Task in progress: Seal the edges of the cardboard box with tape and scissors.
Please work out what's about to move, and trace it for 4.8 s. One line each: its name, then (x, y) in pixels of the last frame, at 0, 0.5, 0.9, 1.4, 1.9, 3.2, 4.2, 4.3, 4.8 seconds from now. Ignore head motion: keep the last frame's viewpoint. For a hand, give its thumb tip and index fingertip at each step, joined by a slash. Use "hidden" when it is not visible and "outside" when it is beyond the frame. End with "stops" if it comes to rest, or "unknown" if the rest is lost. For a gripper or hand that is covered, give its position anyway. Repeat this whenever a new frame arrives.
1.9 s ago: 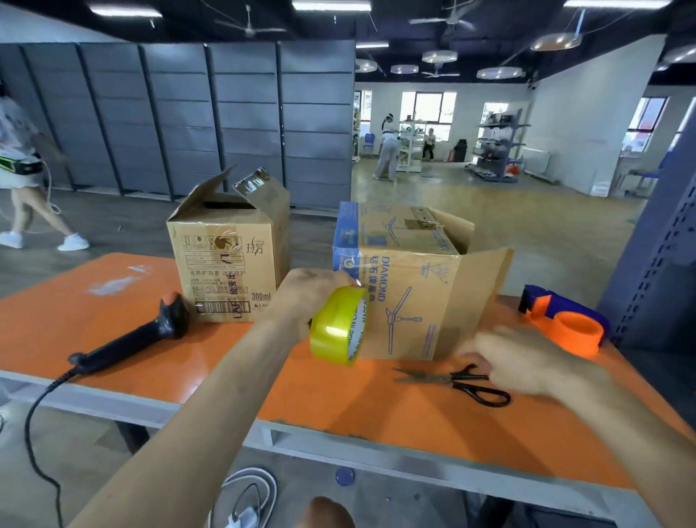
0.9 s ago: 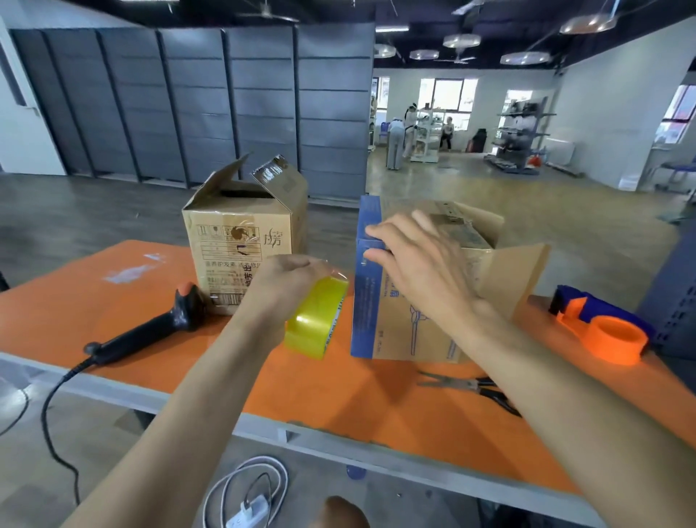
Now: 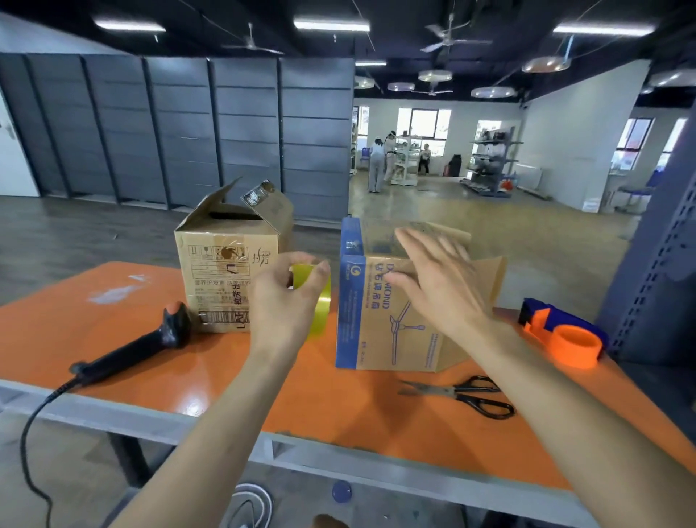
yellow tape roll: (312, 298) (324, 265) (324, 275) (335, 273) (355, 283) (329, 277) (330, 281) (330, 280) (316, 282)
Diamond cardboard box with blue stripe: (405, 296) (409, 296) (454, 247) (402, 286) (400, 289) (408, 301) (410, 306) (409, 307) (393, 303)
left hand: (322, 260)/(317, 260) (357, 253)/(325, 247) (359, 265)/(328, 257) (364, 264)/(333, 257) (392, 268)/(350, 262) (358, 261)/(330, 253) (356, 263)/(330, 254) (357, 264)/(330, 255) (335, 255)/(308, 255)
right hand: (387, 271)/(400, 227) (427, 288)/(434, 238) (454, 234)/(430, 208) (471, 251)/(467, 197) (401, 307)/(404, 285) (482, 292)/(468, 264) (474, 280)/(473, 261) (464, 285)/(474, 270) (464, 314)/(453, 273)

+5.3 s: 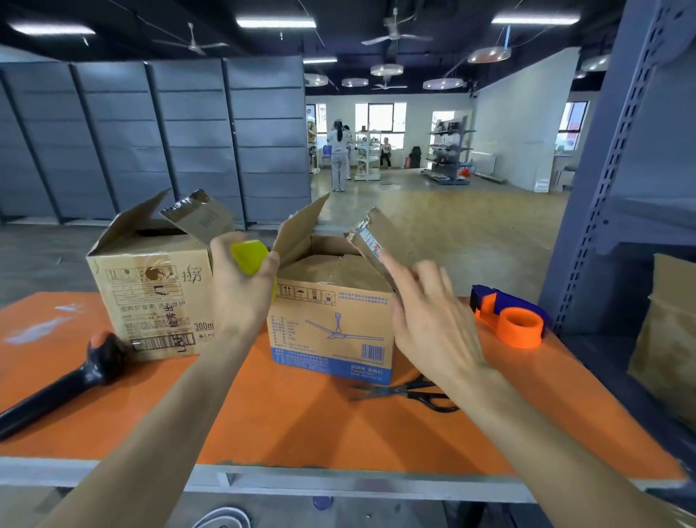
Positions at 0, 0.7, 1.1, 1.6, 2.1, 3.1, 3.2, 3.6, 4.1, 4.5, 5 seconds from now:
yellow tape roll: (251, 263) (270, 274) (266, 262) (273, 260) (252, 272) (139, 273) (130, 279) (104, 273) (47, 253) outside (20, 280)
Diamond cardboard box with blue stripe: (335, 310) (348, 306) (351, 302) (355, 296) (328, 304) (266, 285) (263, 285) (229, 284) (163, 281) (110, 281) (106, 273)
brown cardboard box with black print: (161, 285) (161, 285) (161, 285) (161, 285) (161, 285) (161, 285) (162, 277) (134, 271) (75, 266) (18, 261) outside
left hand: (272, 249)/(246, 237) (331, 271)/(285, 249) (311, 263)/(275, 242) (312, 262)/(279, 237) (285, 263)/(255, 246) (181, 257)/(150, 254) (175, 267)/(134, 254) (145, 259)/(108, 248) (89, 252)/(54, 235) (33, 255)/outside (65, 277)/(28, 254)
right hand: (395, 302)/(387, 252) (379, 324)/(359, 287) (404, 294)/(415, 252) (395, 282)/(404, 244) (349, 329)/(386, 258) (305, 288)/(308, 256) (301, 287)/(307, 257) (271, 287)/(273, 256) (215, 286)/(213, 254) (164, 288)/(159, 255) (149, 293)/(143, 238)

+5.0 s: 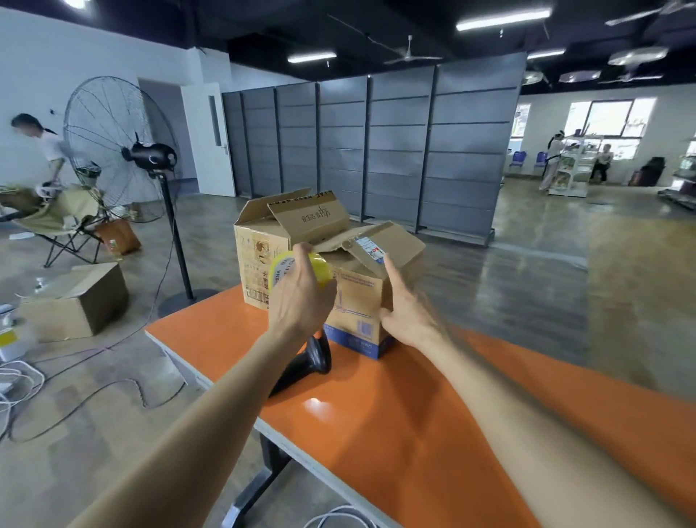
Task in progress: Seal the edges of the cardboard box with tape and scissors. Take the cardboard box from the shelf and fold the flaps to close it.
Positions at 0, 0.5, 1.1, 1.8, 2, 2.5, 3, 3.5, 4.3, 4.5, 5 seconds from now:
yellow tape roll: (299, 274) (471, 377) outside hidden hidden hidden hidden hidden hidden hidden hidden
left hand: (327, 278)/(309, 253) (525, 402)/(504, 353) outside unknown
right hand: (380, 308)/(387, 252) (517, 417)/(511, 379) outside unknown

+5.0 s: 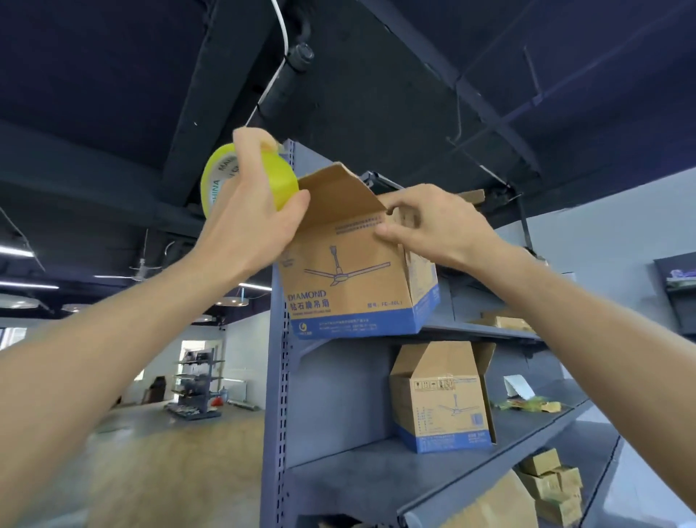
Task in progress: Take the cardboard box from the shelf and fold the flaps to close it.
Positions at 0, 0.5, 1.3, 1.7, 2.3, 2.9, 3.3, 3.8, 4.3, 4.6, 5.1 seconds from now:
yellow tape roll: (248, 183) outside hidden hidden hidden hidden hidden outside outside outside outside
Diamond cardboard box with blue stripe: (359, 267) (133, 389) outside outside outside outside outside outside outside outside outside
left hand: (302, 189)/(273, 150) (45, 209)/outside unknown
right hand: (374, 229)/(380, 215) (220, 309)/(259, 313) outside outside outside outside outside outside outside outside outside

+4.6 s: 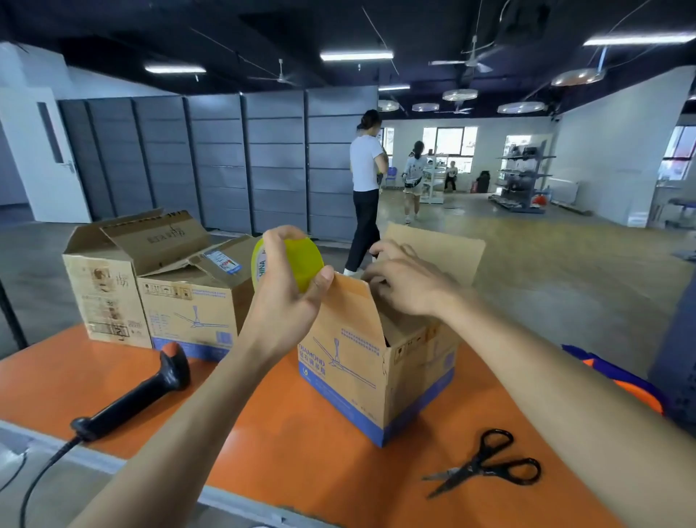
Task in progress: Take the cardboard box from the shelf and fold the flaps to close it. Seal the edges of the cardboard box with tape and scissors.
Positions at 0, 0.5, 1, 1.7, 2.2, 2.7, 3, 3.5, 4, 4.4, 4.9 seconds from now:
yellow tape roll: (287, 262) (335, 261) (343, 277) (345, 279) (331, 280) (279, 310) (295, 307) (299, 316) (281, 250) (344, 248) (360, 259)
Diamond cardboard box with blue stripe: (377, 354) (383, 362) (385, 358) (384, 356) (383, 356) (374, 362) (382, 363) (382, 363) (349, 353) (352, 382) (350, 381)
left hand: (329, 266)/(304, 240) (376, 257)/(355, 237) (382, 288)/(376, 261) (387, 299)/(381, 269) (370, 283)/(359, 259) (316, 301)/(290, 287) (328, 308)/(305, 290) (348, 330)/(307, 297) (356, 268)/(306, 228) (404, 294)/(381, 249) (424, 334)/(410, 265)
right hand: (373, 282)/(362, 282) (412, 314)/(383, 307) (438, 305)/(429, 287) (449, 268)/(482, 224) (386, 316)/(390, 297) (391, 374)/(383, 308) (402, 359)/(395, 310) (421, 351)/(407, 313) (411, 320)/(402, 303) (425, 348)/(420, 343) (424, 354)/(422, 340)

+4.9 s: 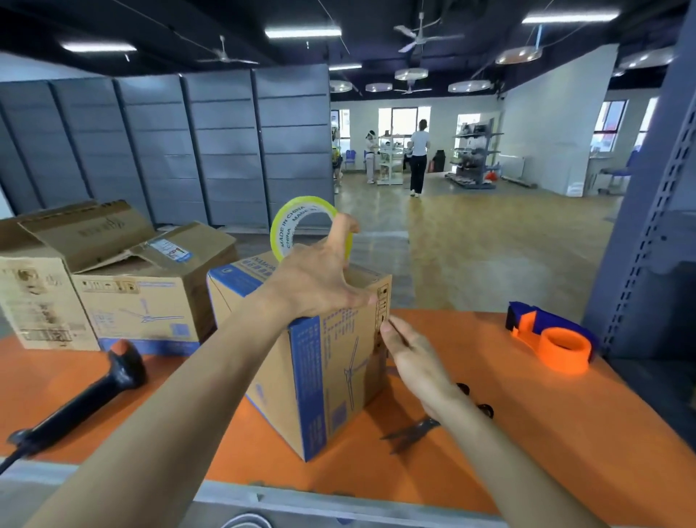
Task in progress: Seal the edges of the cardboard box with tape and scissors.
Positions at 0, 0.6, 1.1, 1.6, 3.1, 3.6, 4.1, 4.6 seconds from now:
yellow tape roll: (310, 231) (222, 228) (225, 246) (293, 386) (266, 301) (267, 295) (275, 295) (278, 296)
Diamond cardboard box with blue stripe: (307, 351) (302, 346) (317, 329) (383, 324) (365, 348) (362, 347) (366, 349) (369, 346)
left hand: (378, 299)/(360, 234) (265, 233)/(256, 211) (308, 257)/(262, 222) (330, 342)/(305, 343) (294, 272)/(268, 274) (293, 273)/(271, 271) (298, 273)/(278, 277) (300, 273)/(279, 273)
right hand: (383, 320)/(380, 308) (379, 318)/(382, 305) (405, 316)/(392, 302) (368, 228)/(348, 242) (379, 263)/(377, 271) (361, 274)/(365, 275) (302, 325)/(305, 291) (321, 317)/(355, 270)

